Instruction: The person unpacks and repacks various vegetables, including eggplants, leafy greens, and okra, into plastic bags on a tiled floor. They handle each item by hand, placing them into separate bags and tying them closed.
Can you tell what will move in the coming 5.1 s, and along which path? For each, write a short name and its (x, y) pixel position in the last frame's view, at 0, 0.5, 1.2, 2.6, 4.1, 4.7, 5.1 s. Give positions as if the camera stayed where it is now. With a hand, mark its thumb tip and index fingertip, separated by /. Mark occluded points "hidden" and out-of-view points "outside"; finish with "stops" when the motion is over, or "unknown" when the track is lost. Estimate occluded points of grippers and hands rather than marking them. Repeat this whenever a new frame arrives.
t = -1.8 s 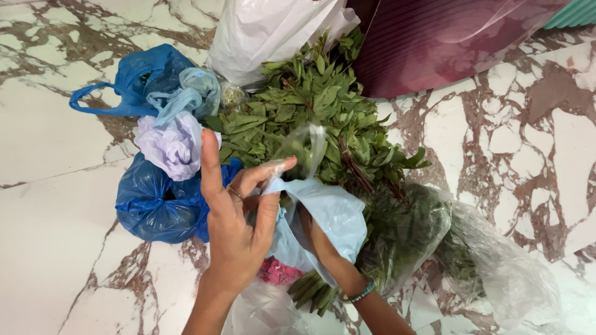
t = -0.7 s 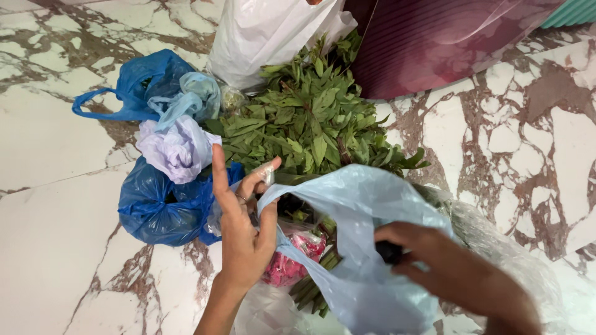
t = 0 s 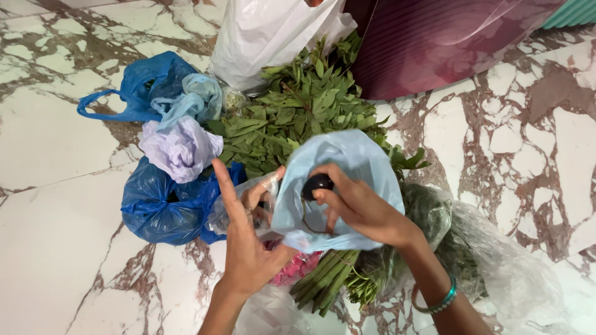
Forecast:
light blue plastic bag: (337, 191) (344, 253) (335, 310) (330, 301) stops
small dark eggplant: (318, 186) (334, 284) hidden hidden hidden hidden hidden
clear bag of eggplants: (253, 207) (267, 213) (292, 217) (292, 223) (303, 237) (299, 231) (296, 236)
left hand: (305, 230)/(208, 164) (296, 231)/(216, 169) (299, 237)/(214, 173) (259, 185)/(246, 179) (299, 212)/(290, 209) (289, 204)/(285, 207) (298, 208)/(289, 210)
right hand: (319, 189)/(313, 184) (324, 292)/(329, 295) (328, 303)/(325, 297) (303, 203)/(289, 198) (301, 175)/(297, 170) (310, 192)/(311, 185) (311, 221)/(312, 210)

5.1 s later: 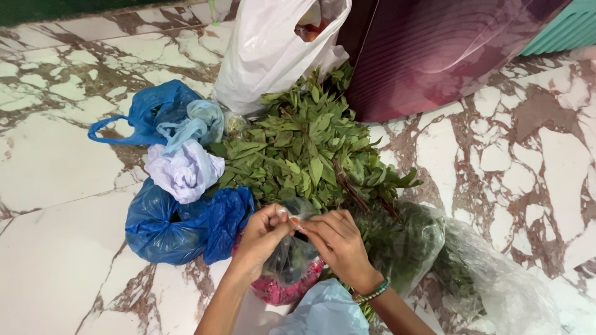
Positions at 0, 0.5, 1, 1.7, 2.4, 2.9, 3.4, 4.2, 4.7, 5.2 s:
clear bag of eggplants: (291, 251) (283, 243) (281, 244) (286, 245) (288, 256) (280, 256) (281, 258) (277, 255) stops
left hand: (293, 225)/(284, 227) (273, 204)/(267, 208) (271, 210)/(265, 205) (280, 241)/(284, 241) (283, 242)/(279, 234) (270, 243)/(267, 236) (271, 245)/(268, 236) (272, 245)/(273, 238) (251, 243)/(247, 241) (235, 248)/(255, 238)
right hand: (305, 236)/(305, 226) (312, 258)/(313, 255) (307, 265)/(319, 270) (295, 269)/(292, 263) (288, 224)/(283, 221) (279, 241)/(272, 231) (280, 244)/(281, 236) (281, 245)/(283, 236) (289, 247)/(289, 239) (290, 252)/(296, 221)

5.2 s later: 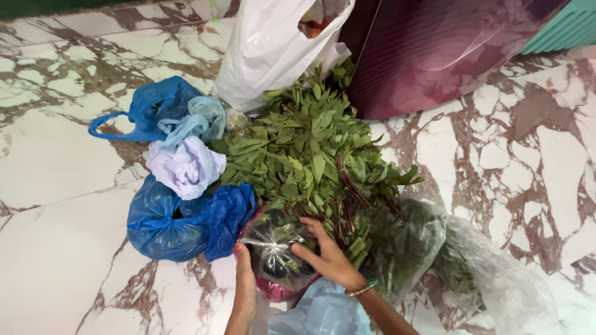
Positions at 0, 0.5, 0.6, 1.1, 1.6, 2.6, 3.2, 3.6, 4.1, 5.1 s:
clear bag of eggplants: (277, 248) (301, 250) (315, 244) (391, 233) (523, 217) (509, 215) stops
clear bag of pink flowers: (277, 285) (277, 285) (277, 285) (277, 285) (277, 285) (277, 285) (277, 285) (299, 249) (288, 252) (277, 263)
translucent bag of dark greens: (489, 277) (489, 277) (489, 277) (489, 277) (489, 277) (482, 263) (478, 292) stops
left hand: (236, 244)/(256, 234) (257, 251)/(263, 223) (268, 249)/(276, 214) (351, 205)/(337, 183) (442, 267)/(457, 227) (414, 257)/(439, 230) (352, 240)/(346, 210) (304, 257)/(289, 236) (302, 243)/(285, 224) (245, 253)/(247, 253)
right hand: (292, 247)/(298, 217) (299, 272)/(310, 220) (319, 252)/(328, 214) (425, 236)/(414, 221) (558, 229)/(545, 220) (466, 264)/(494, 241) (459, 255)/(476, 236) (342, 251)/(345, 242) (315, 239)/(315, 218) (330, 223)/(327, 210)

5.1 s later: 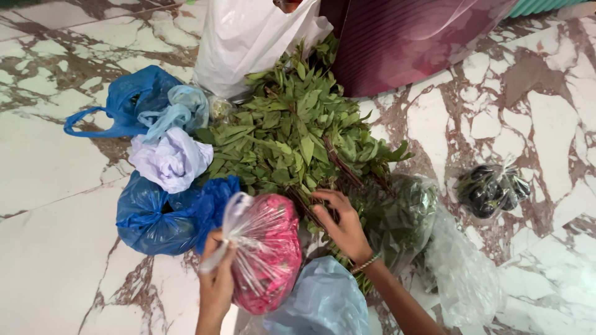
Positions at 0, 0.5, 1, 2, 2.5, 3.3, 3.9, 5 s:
clear bag of pink flowers: (264, 251) (326, 213) (483, 213) (544, 251) stops
bundle of long green pods: (369, 238) (369, 238) (369, 238) (369, 238) (369, 238) (325, 268) (296, 260) (307, 258)
clear bag of green herbs: (400, 221) (400, 221) (400, 221) (400, 221) (400, 221) (406, 212) (401, 216) (395, 245)
bunch of coriander: (396, 247) (396, 247) (396, 247) (396, 247) (396, 247) (396, 247) (396, 247) (389, 217)
left hand: (232, 244)/(235, 243) (277, 183)/(286, 171) (491, 180)/(483, 167) (508, 242)/(531, 234) (350, 279)/(331, 243) (319, 295)/(308, 260) (302, 278)/(304, 234) (371, 236)/(363, 210)
right hand: (318, 208)/(315, 195) (373, 217)/(335, 201) (517, 237)/(488, 210) (564, 280)/(555, 277) (376, 232)/(386, 221) (369, 225)/(366, 220) (376, 264)/(364, 255) (388, 229)/(382, 203)

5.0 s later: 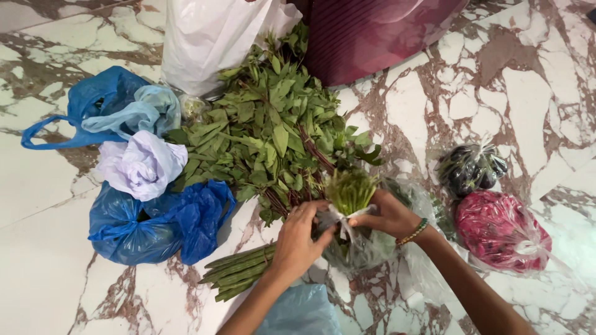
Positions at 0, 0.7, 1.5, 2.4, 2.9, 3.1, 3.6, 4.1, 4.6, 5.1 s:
clear bag of green herbs: (359, 237) (352, 230) (353, 239) (361, 234) (360, 226) (347, 225) (349, 237) (355, 232) (352, 230) (358, 240)
bunch of coriander: (352, 209) (360, 189) (362, 213) (392, 212) (405, 195) (381, 192) (344, 184) (338, 178) (421, 159) (337, 125)
left hand: (333, 230)/(325, 204) (326, 197)/(324, 185) (325, 201)/(334, 197) (344, 224)/(338, 184) (391, 268)/(377, 231) (388, 243)/(351, 204) (344, 193)/(337, 188) (329, 184)/(327, 183) (363, 242)/(325, 181) (335, 221)/(322, 197)
right hand: (351, 221)/(346, 195) (365, 210)/(369, 203) (366, 230)/(379, 221) (392, 226)/(399, 206) (386, 202)/(412, 175) (361, 204)/(391, 177) (377, 261)/(375, 190) (361, 243)/(368, 168) (393, 166)/(398, 126) (400, 81)/(390, 89)

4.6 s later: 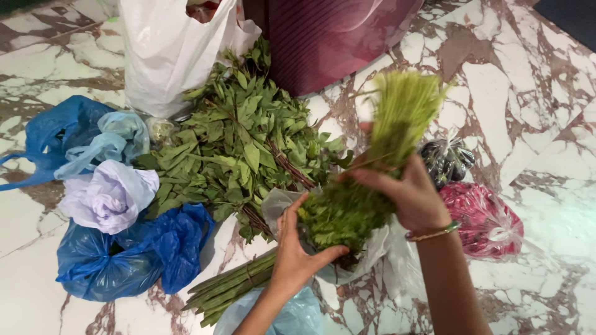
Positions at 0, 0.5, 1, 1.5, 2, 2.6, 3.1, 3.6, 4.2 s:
clear bag of green herbs: (331, 242) (338, 251) (315, 264) (338, 242) (339, 235) (336, 319) (286, 287) (285, 238) (262, 257)
bunch of coriander: (377, 172) (300, 142) (227, 150) (226, 156) stops
left hand: (344, 252)/(301, 194) (316, 233)/(301, 210) (289, 239)/(290, 213) (284, 230)/(293, 201) (268, 191)/(261, 187) (401, 223)/(394, 227) (325, 229)/(319, 224) (264, 214)/(266, 219) (267, 211)/(255, 217)
right hand: (360, 176)/(362, 135) (360, 91)/(354, 98) (255, 124)/(260, 125) (385, 254)/(367, 242) (403, 240)/(391, 233) (373, 301)/(364, 312) (328, 182)/(313, 175) (277, 183)/(277, 179) (278, 230)/(275, 205)

